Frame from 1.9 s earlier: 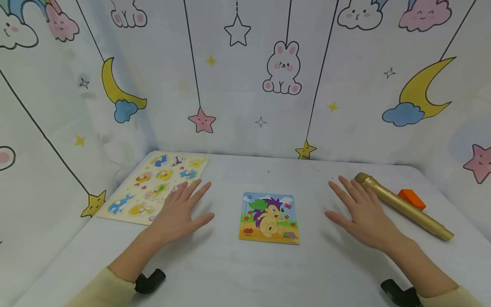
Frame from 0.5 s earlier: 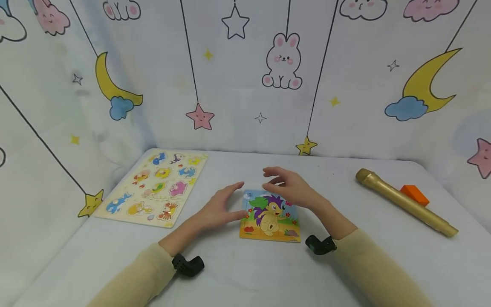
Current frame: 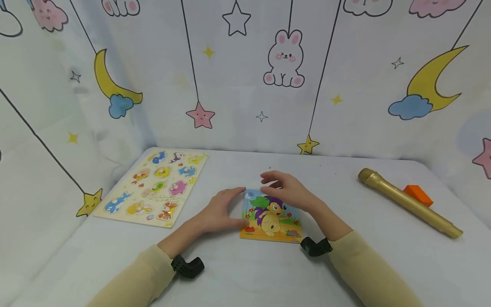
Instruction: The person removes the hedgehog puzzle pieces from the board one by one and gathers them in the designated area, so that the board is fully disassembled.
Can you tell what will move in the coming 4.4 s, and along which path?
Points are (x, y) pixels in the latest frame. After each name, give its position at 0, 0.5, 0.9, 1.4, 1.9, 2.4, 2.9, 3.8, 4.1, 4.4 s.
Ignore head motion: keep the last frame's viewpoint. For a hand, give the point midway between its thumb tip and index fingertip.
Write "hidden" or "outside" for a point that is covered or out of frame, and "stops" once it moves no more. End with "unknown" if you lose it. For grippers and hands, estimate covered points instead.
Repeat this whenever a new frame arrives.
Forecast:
left hand: (248, 206) (249, 209) (249, 210) (248, 210) (249, 210) (248, 210) (248, 210) (250, 212) (250, 218) (251, 219)
right hand: (263, 184) (260, 194) (259, 199) (257, 199) stops

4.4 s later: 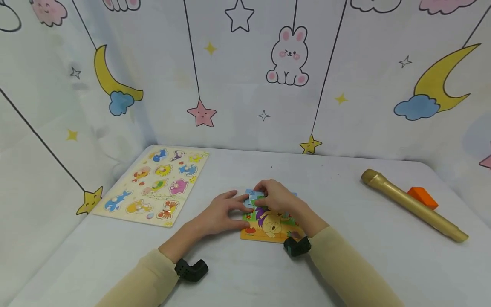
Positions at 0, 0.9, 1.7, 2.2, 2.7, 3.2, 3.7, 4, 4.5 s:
puzzle piece with blue sky and green leaf: (256, 199) (267, 194) (313, 199) (315, 205) stops
left hand: (252, 220) (251, 221) (251, 221) (251, 221) (251, 221) (251, 221) (251, 220) (251, 214) (252, 202)
right hand: (256, 197) (268, 190) (313, 192) (316, 198) (314, 201) (314, 201) (311, 195) (306, 190) (287, 189)

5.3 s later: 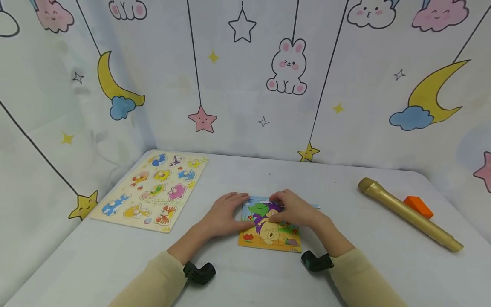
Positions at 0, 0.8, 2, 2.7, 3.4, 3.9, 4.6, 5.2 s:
puzzle piece with purple spikes and leaf: (270, 206) (268, 205) (276, 202) (315, 206) (333, 212) (331, 212) (336, 211) (336, 211)
right hand: (271, 211) (271, 204) (281, 196) (318, 201) (335, 208) (334, 211) (333, 207) (306, 199)

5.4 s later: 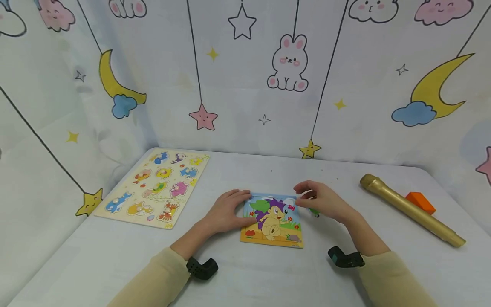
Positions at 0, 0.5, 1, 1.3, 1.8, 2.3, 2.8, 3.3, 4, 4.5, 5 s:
puzzle piece with pink butterfly: (288, 206) (288, 206) (289, 206) (288, 206) (289, 205) (289, 204) (288, 203) (290, 201) (318, 200) (346, 203) (358, 208)
right hand: (297, 197) (286, 202) (286, 207) (285, 208) (285, 209) (286, 206) (284, 205) (289, 198) (317, 197) (343, 200) (355, 206)

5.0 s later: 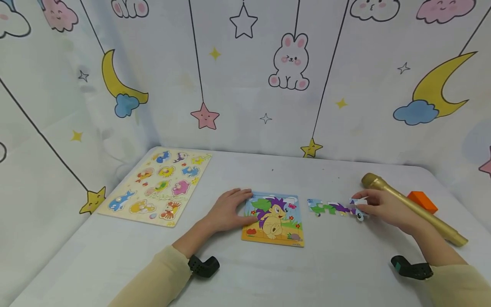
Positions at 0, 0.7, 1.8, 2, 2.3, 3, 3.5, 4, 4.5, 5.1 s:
right hand: (356, 205) (356, 210) (357, 209) (352, 203) (331, 195) (275, 200) (266, 209) (262, 214) (261, 215) (261, 210)

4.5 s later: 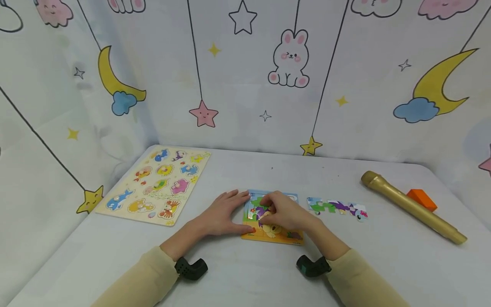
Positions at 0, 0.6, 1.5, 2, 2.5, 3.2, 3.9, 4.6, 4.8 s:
puzzle piece with red flowers and spikes: (256, 213) (257, 213) (260, 207) (282, 194) (312, 212) (320, 221) stops
right hand: (261, 213) (260, 209) (266, 201) (289, 191) (317, 208) (324, 216) stops

